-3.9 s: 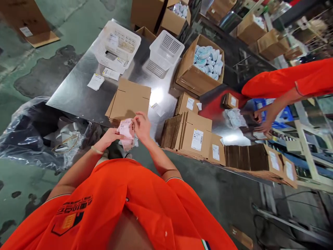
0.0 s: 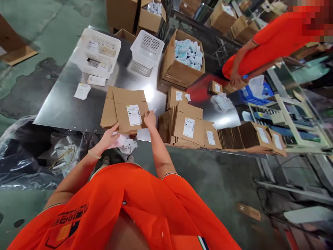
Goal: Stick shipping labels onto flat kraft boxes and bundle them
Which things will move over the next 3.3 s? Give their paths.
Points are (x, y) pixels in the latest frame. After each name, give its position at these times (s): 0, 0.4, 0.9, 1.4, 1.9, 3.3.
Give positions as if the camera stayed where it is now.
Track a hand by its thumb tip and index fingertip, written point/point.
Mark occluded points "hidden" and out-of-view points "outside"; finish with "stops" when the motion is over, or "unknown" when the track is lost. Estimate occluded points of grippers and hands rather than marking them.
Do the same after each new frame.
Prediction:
strip of shipping labels: (121, 142) (122, 142) (114, 145) (117, 145) (115, 147) (111, 145)
flat kraft box: (131, 110) (191, 121) (188, 124) (188, 124) (188, 124) hidden
white shipping label: hidden hidden hidden (112, 134) (121, 114) (188, 130)
left hand: (120, 134)/(119, 124) (124, 146)/(123, 135) (101, 134)/(102, 131) (120, 141)/(117, 134) (109, 145)/(114, 150) unknown
right hand: (146, 114)/(146, 113) (200, 123)/(199, 124) (115, 141)/(117, 137) (120, 133)/(119, 135) (121, 106)/(125, 98) (114, 146)/(117, 142)

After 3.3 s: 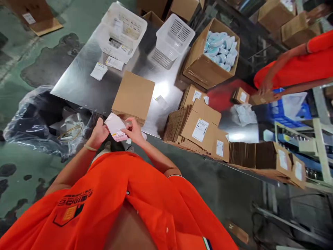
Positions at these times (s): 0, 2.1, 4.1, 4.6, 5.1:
strip of shipping labels: (117, 128) hidden (123, 125) (129, 125) (124, 125)
flat kraft box: (134, 96) (204, 121) (203, 122) (203, 122) hidden
flat kraft box: hidden (133, 97) (136, 96) (172, 98) (204, 124)
right hand: (119, 129)/(123, 127) (200, 122)/(202, 121) (149, 104)/(151, 105) (188, 108)/(186, 109) (129, 135)/(132, 134)

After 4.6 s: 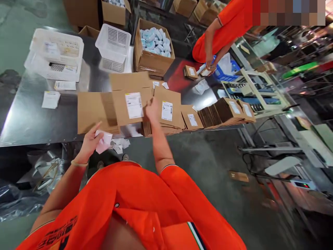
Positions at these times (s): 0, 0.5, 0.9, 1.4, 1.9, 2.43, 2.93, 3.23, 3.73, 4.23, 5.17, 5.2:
strip of shipping labels: (104, 141) (98, 143) (99, 147) (101, 141) (95, 155) (106, 144) (107, 143) (93, 150) (102, 147) (104, 140) (102, 144) (103, 143)
flat kraft box: (132, 99) (167, 109) (167, 109) (167, 109) (167, 109) (167, 109) hidden hidden hidden hidden hidden hidden
flat kraft box: (95, 112) (95, 112) (95, 112) (95, 112) (95, 112) (107, 112) (169, 110) stops
white shipping label: hidden hidden (92, 144) (99, 133) (95, 119) (112, 116) (171, 115) stops
white shipping label: hidden hidden hidden hidden hidden hidden hidden hidden (97, 142) (102, 118) (105, 117) (108, 117)
left hand: (105, 134)/(105, 129) (92, 138)/(84, 130) (98, 147)/(94, 137) (104, 148)/(103, 143) (93, 151)/(95, 155) (103, 137)/(101, 128) (108, 146)/(106, 134) (78, 143)/(77, 142) (104, 144)/(100, 139) (108, 146)/(107, 145) (98, 133)/(94, 127) (100, 134)/(95, 126)
right hand: (149, 102)/(148, 103) (107, 150)/(110, 148) (94, 140)/(98, 139) (103, 122)/(102, 124) (92, 116)/(94, 105) (125, 111)/(126, 110) (144, 117)/(149, 114) (99, 152)/(102, 149) (100, 143)/(102, 142) (105, 108)/(105, 109) (119, 112)/(120, 112) (122, 111)/(123, 111)

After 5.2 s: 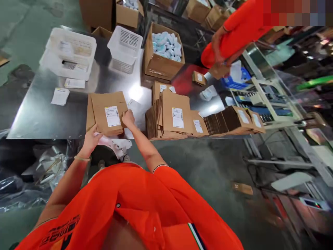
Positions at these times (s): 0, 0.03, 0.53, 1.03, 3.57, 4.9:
strip of shipping labels: (107, 142) (109, 142) (116, 143) (105, 152) (107, 150) (103, 155)
flat kraft box: (110, 112) (112, 112) (177, 113) (177, 113) hidden hidden
white shipping label: (112, 116) (115, 116) (177, 117) (177, 117) hidden hidden
left hand: (105, 132)/(100, 125) (106, 132)/(102, 124) (114, 144)/(111, 133) (103, 147)/(99, 139) (95, 143)/(91, 136) (97, 147)/(103, 152)
right hand: (126, 112)/(126, 112) (129, 111)/(130, 111) (151, 123)/(153, 118) (102, 144)/(100, 141) (103, 144)/(101, 140) (102, 115)/(106, 104)

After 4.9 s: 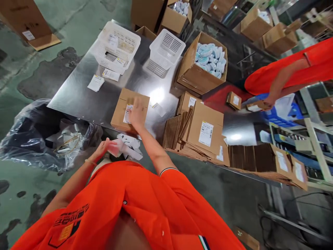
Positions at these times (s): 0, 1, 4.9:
strip of shipping labels: (117, 147) (134, 140) (123, 141)
left hand: (114, 139)/(116, 144) (132, 139)/(130, 128) (126, 140)/(124, 130)

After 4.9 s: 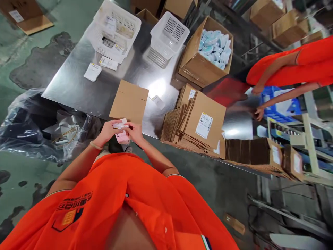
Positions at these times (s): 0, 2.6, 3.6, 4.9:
strip of shipping labels: (122, 133) (103, 139) (98, 140) (97, 138)
left hand: (124, 132)/(122, 122) (90, 129)/(90, 124) (91, 137)/(95, 143) (86, 130)/(88, 126)
right hand: (121, 128)/(122, 128) (101, 133)/(104, 131) (105, 101)/(108, 93) (99, 135)/(99, 132)

